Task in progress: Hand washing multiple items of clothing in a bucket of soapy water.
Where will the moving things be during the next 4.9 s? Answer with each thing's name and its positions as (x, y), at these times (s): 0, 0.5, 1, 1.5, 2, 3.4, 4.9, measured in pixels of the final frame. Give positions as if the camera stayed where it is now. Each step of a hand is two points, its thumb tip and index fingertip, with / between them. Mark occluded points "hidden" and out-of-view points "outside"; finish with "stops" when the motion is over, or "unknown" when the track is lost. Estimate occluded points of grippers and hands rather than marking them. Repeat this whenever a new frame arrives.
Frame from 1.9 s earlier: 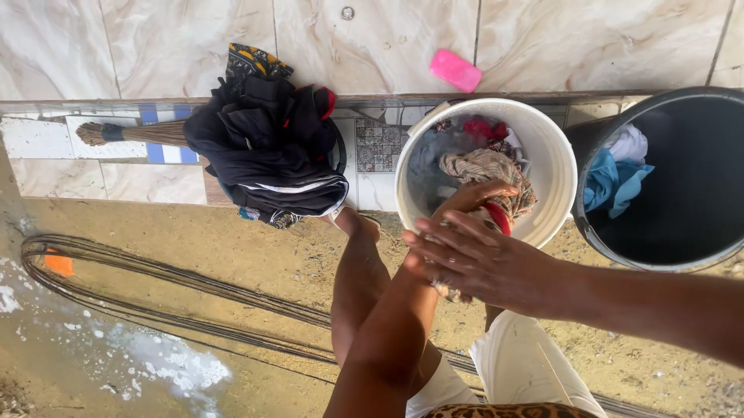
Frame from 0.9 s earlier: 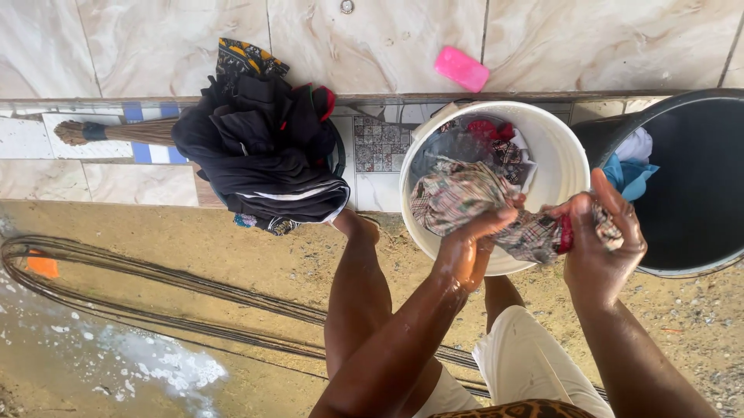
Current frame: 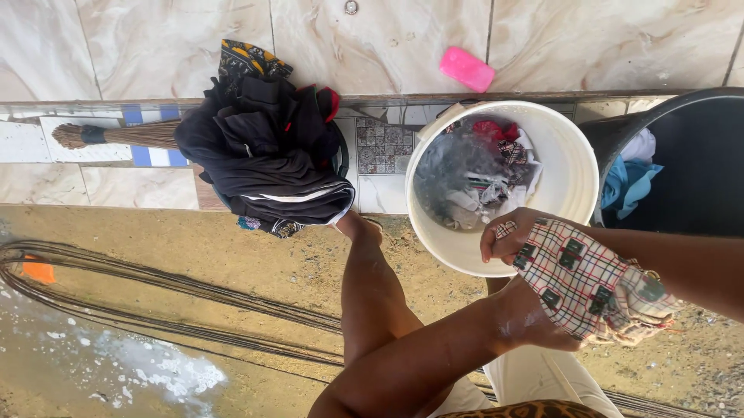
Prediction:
plaid garment with red waistband: (587, 284) (602, 265) (505, 200) (517, 239) (513, 249) (539, 313) (510, 251)
left hand: (578, 335)/(592, 310) (611, 329)/(623, 293) (556, 221)/(551, 211) (512, 191)/(519, 193) (524, 225)/(502, 209) (521, 217)/(548, 231) (525, 182)/(475, 157)
right hand: (497, 257)/(492, 259) (498, 274)/(497, 271) (517, 242)/(471, 226) (540, 161)/(479, 140) (479, 170)/(486, 162) (592, 140)/(555, 144) (469, 136)/(471, 133)

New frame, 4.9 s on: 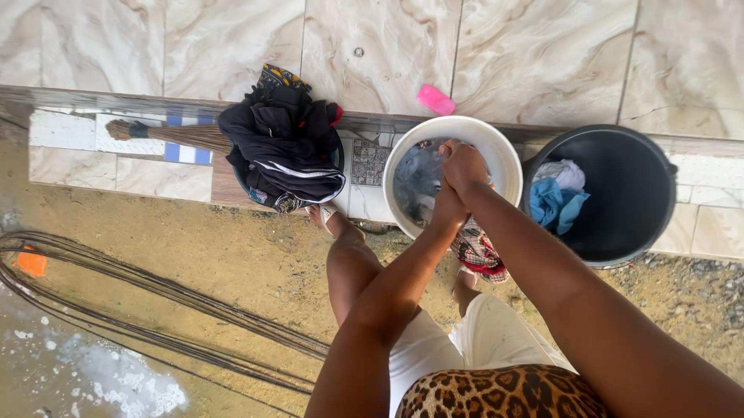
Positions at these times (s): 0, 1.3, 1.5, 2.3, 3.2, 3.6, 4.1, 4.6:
plaid garment with red waistband: (477, 250) (543, 256) (563, 256) (639, 377) (527, 281) (534, 230) (616, 198) (632, 211)
left hand: (487, 191)/(450, 176) (539, 195)/(549, 203) (518, 215)/(524, 198) (562, 337)/(609, 326) (506, 253)/(537, 249) (521, 236)/(547, 214) (582, 193)/(579, 180) (603, 192)/(583, 164)
right hand: (443, 147)/(445, 147) (564, 376)/(568, 400) (635, 317)/(671, 297) (462, 233)/(452, 236) (450, 168)/(444, 173) (501, 142)/(495, 140) (662, 217)/(660, 198) (663, 210)/(659, 193)

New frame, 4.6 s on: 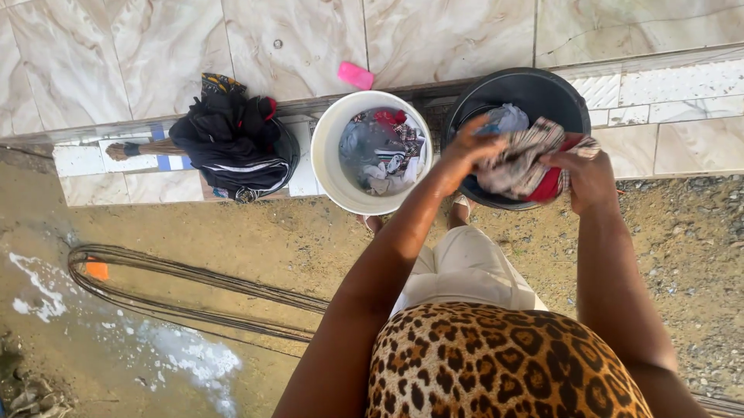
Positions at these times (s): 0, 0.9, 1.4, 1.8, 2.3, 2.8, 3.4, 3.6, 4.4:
plaid garment with red waistband: (529, 160) (460, 103) stops
white underwear: (412, 166) (432, 134) (367, 123) (362, 145) (365, 130) (371, 145) (343, 151) (342, 145) (340, 139)
left hand: (496, 147)/(491, 120) (348, 148)/(353, 144) (355, 145)/(365, 157) (361, 152)/(372, 152) (331, 139)/(340, 143) (381, 171)/(376, 162) (381, 150)/(389, 158) (381, 156)/(391, 160) (352, 170)/(367, 163)
right hand: (548, 157)/(553, 140) (423, 162)/(436, 152) (337, 161)/(343, 155) (366, 125)/(397, 129) (381, 136)/(387, 118) (378, 147)/(384, 125) (330, 174)/(337, 153) (340, 147)/(350, 116) (372, 109)/(346, 102)

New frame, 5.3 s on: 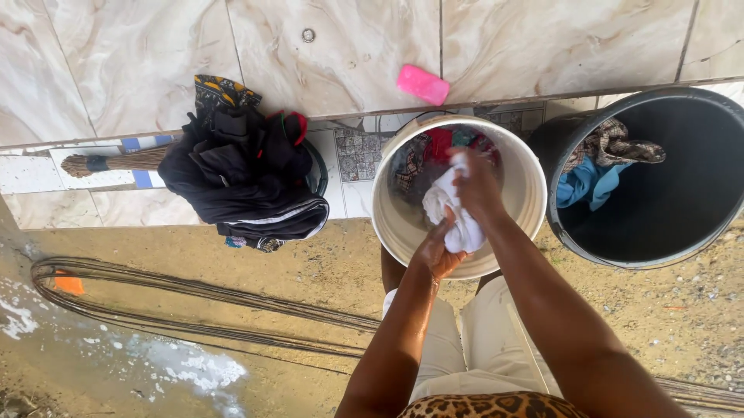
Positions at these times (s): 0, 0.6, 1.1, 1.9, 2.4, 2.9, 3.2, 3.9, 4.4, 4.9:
white underwear: (453, 207) (464, 219) (463, 244) (433, 185) (477, 258) (485, 254) (484, 255) (527, 325) (569, 393) outside
left hand: (449, 208)/(468, 205) (465, 247)/(492, 212) (431, 266)/(481, 235) (473, 219)/(455, 205) (487, 268)/(505, 263) (450, 279)/(512, 260) (447, 273)/(507, 262) (497, 215)/(480, 192) (572, 413)/(603, 386) outside
right hand: (460, 171)/(460, 146) (463, 189)/(428, 164) (525, 202)/(477, 205) (435, 189)/(424, 181) (433, 238)/(429, 256) (592, 205)/(504, 169) (534, 200)/(490, 165) (444, 164)/(443, 164) outside/(472, 362) outside

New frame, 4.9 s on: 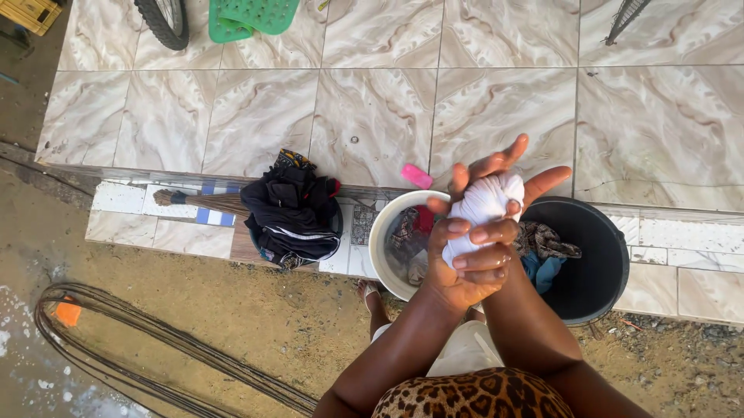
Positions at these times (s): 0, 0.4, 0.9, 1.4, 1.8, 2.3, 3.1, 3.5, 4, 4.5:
white underwear: (480, 212) (460, 225) (449, 237) (435, 207) (450, 190) (470, 169) (485, 216) (492, 227) (476, 201) (470, 234)
left hand: (457, 226)/(507, 216) (448, 231)/(478, 227) (470, 241)/(470, 241) (467, 236)/(458, 231) (476, 241)/(474, 236) (477, 222)/(446, 193) (498, 211)/(488, 182) (401, 200)/(401, 168) (392, 165)/(405, 158) (438, 183)/(432, 185)
right hand: (527, 206)/(531, 160) (467, 166)/(439, 147) (418, 218)/(413, 221) (426, 212)/(422, 214) (442, 207)/(441, 208) (484, 204)/(484, 201) (501, 225)/(504, 187) (549, 173)/(557, 170) (549, 166)/(556, 166) (514, 246)/(510, 223)

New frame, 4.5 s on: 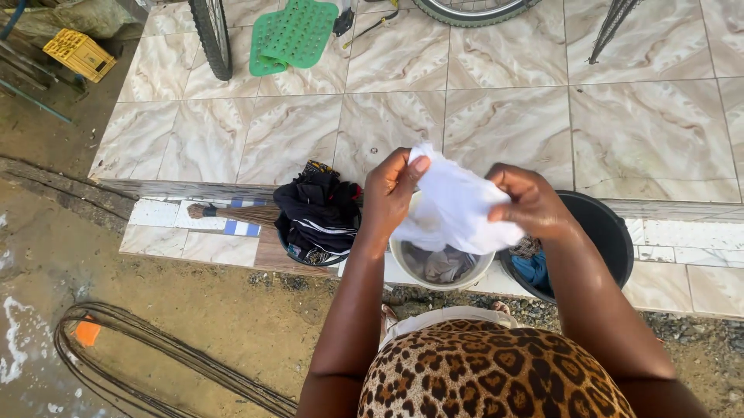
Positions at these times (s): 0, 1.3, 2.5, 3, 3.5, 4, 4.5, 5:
white underwear: (453, 207) (483, 195) (549, 171) (504, 148) (486, 184) (472, 182) (472, 193) (463, 196)
left hand: (425, 161)/(421, 167) (465, 200)/(467, 160) (467, 203)/(481, 213) (400, 164)/(399, 148) (389, 163)/(384, 145) (419, 159)/(419, 146) (452, 169)/(453, 149) (451, 175)/(453, 153)
right hand: (490, 216)/(486, 200) (509, 180)/(508, 176) (592, 108)/(585, 111) (630, 115)/(621, 125) (624, 110)/(614, 111) (540, 135)/(540, 127) (484, 189)/(490, 175) (474, 186)/(470, 176)

